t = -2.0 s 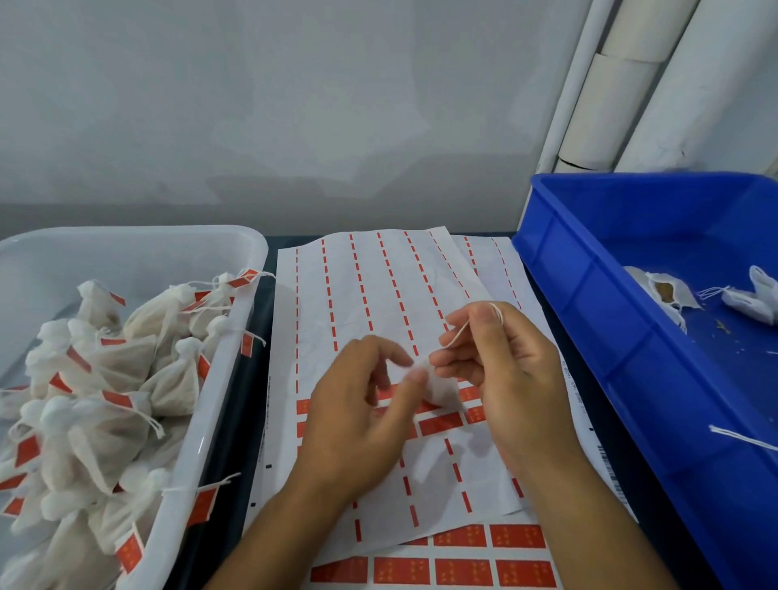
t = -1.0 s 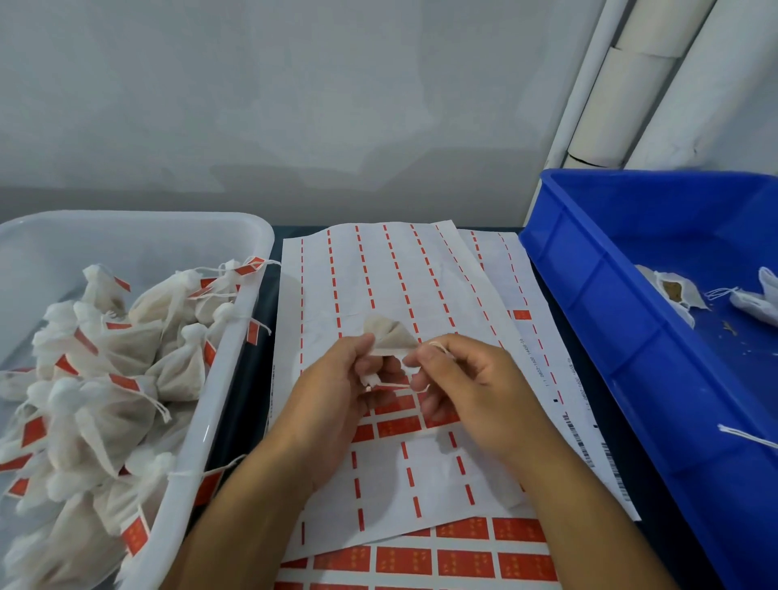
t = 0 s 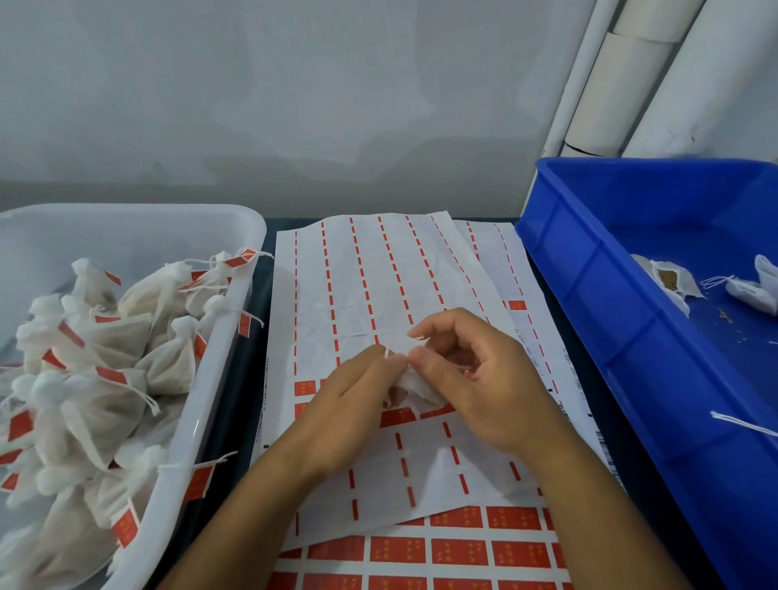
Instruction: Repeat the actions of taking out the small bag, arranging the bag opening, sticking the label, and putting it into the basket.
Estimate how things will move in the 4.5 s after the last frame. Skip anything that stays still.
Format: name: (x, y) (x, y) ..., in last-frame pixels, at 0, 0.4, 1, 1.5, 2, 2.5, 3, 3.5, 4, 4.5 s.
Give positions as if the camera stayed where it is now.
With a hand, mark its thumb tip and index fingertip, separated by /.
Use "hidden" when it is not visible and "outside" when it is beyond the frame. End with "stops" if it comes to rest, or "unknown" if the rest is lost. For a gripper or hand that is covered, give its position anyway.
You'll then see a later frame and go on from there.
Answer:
small white drawstring bag: (416, 384) (407, 396) (422, 385) (431, 375) (432, 371) (438, 375) (437, 375) (426, 373) (439, 357) (428, 365)
left hand: (403, 342)/(418, 380) (389, 340)/(417, 361) (380, 329)/(415, 370) (422, 358)/(431, 373) (409, 335)/(413, 344) (420, 343)/(411, 338) (418, 351)/(416, 339) (391, 360)/(398, 381) (366, 335)/(361, 348) (364, 338)/(368, 349)
right hand: (415, 351)/(413, 334) (403, 375)/(402, 365) (405, 390)/(386, 353) (428, 342)/(419, 345) (431, 328)/(408, 335) (423, 328)/(396, 336) (423, 326)/(406, 334) (411, 334)/(411, 351) (404, 353)/(403, 308) (399, 374)/(399, 349)

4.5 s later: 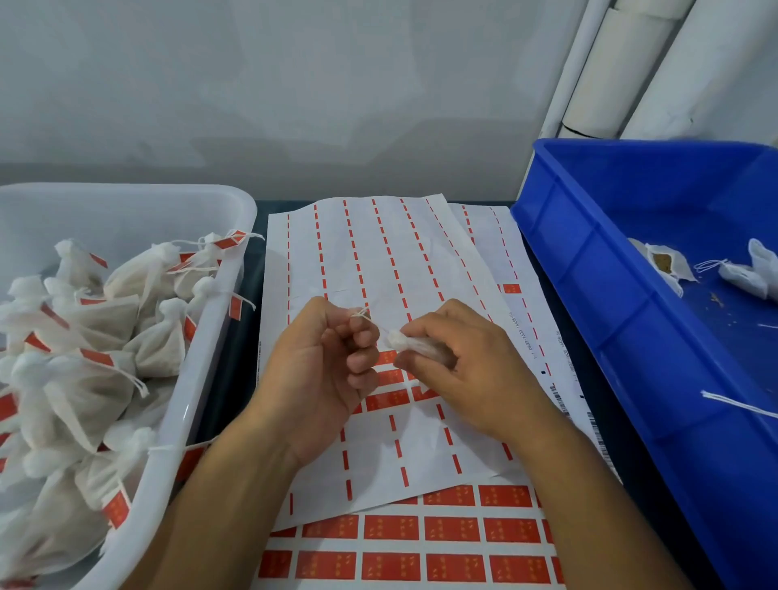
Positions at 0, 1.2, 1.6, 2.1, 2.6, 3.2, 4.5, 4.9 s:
small white drawstring bag: (422, 348) (373, 358) (364, 349) (354, 337) (354, 337) (354, 337) (354, 337) (361, 335)
small red sticker label: hidden (467, 355) (467, 355) (467, 355) (453, 354) (457, 358) (442, 342) (444, 315)
left hand: (357, 321)/(361, 331) (369, 308)/(371, 272) (448, 367)/(437, 315) (471, 387)/(462, 358) (459, 374)/(451, 373) (457, 374)/(456, 386) (449, 359)/(443, 350) (371, 321)/(342, 276)
right hand: (393, 356)/(393, 332) (496, 334)/(489, 332) (478, 363)/(475, 327) (470, 357)/(463, 346) (462, 363)/(461, 352) (460, 365)/(461, 353) (454, 352)/(451, 353) (452, 334)/(460, 333)

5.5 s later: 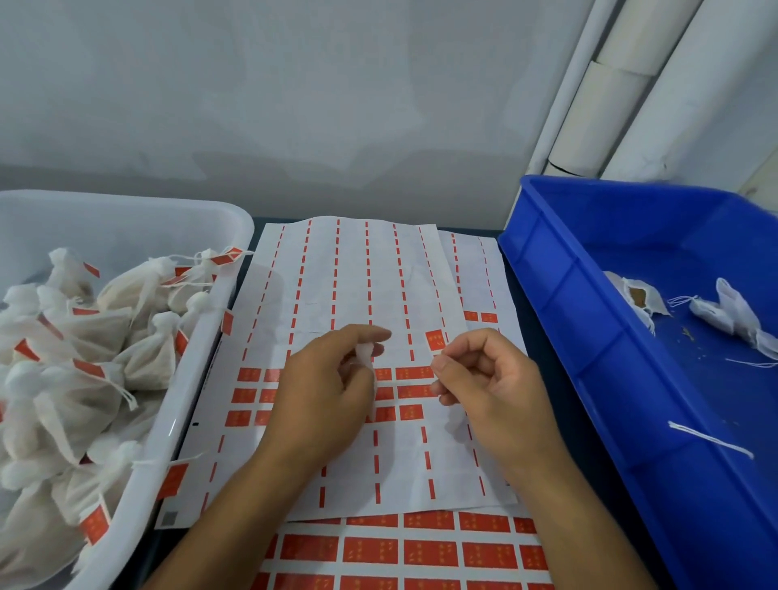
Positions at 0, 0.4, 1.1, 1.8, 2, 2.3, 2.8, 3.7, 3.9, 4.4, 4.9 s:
small white drawstring bag: (365, 362) (387, 395) (394, 394) (398, 417) (400, 418) (399, 415) (399, 432) (430, 431) (425, 439) stops
small red sticker label: (435, 339) (439, 342) (410, 389) (451, 342) (441, 349) (419, 379) (397, 401) (444, 347) (475, 332) (419, 380) (418, 375)
left hand: (367, 356)/(389, 332) (385, 346)/(404, 323) (349, 324)/(369, 314) (417, 361)/(425, 349) (411, 355)/(428, 345) (410, 355)/(425, 336) (393, 342)/(415, 327) (415, 398)/(447, 385) (421, 393)/(444, 359) (438, 385)/(455, 363) (431, 377)/(445, 358)
right hand: (434, 358)/(442, 353) (441, 350)/(444, 345) (414, 382)/(410, 388) (452, 342)/(445, 340) (443, 348)/(435, 350) (421, 380)/(414, 386) (407, 395)/(395, 396) (451, 351)/(439, 345) (473, 340)/(466, 331) (431, 382)/(467, 375) (431, 378)/(464, 373)

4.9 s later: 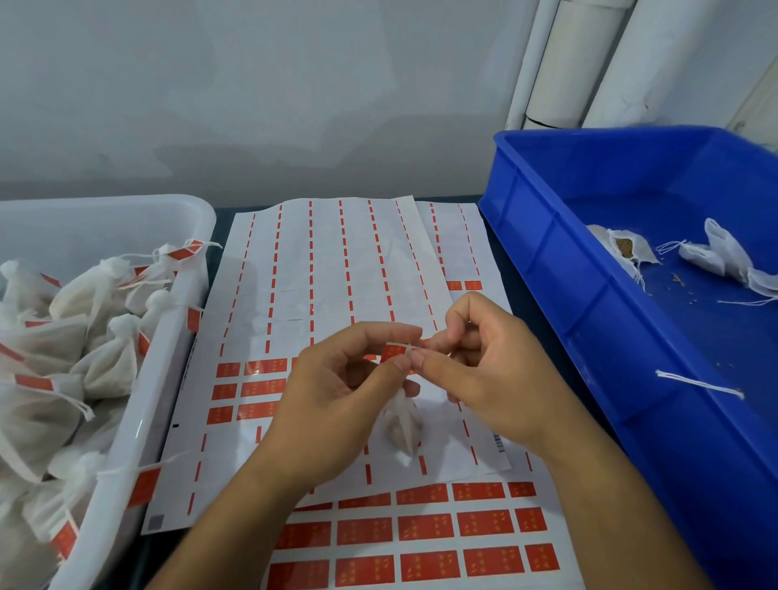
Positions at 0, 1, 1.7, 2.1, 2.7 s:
small white drawstring bag: (404, 422) (392, 402) (392, 403) (411, 382) (93, 286)
small red sticker label: (394, 352) (392, 327) hidden hidden (92, 203)
left hand: (407, 353)/(420, 332) (409, 340)/(388, 316) (397, 342)/(400, 339) (427, 377)/(410, 337) (104, 225)/(39, 151)
right hand: (408, 353)/(442, 345) (409, 326)/(411, 319) (401, 328)/(404, 296) (426, 310)/(420, 308) (433, 302)/(427, 275)

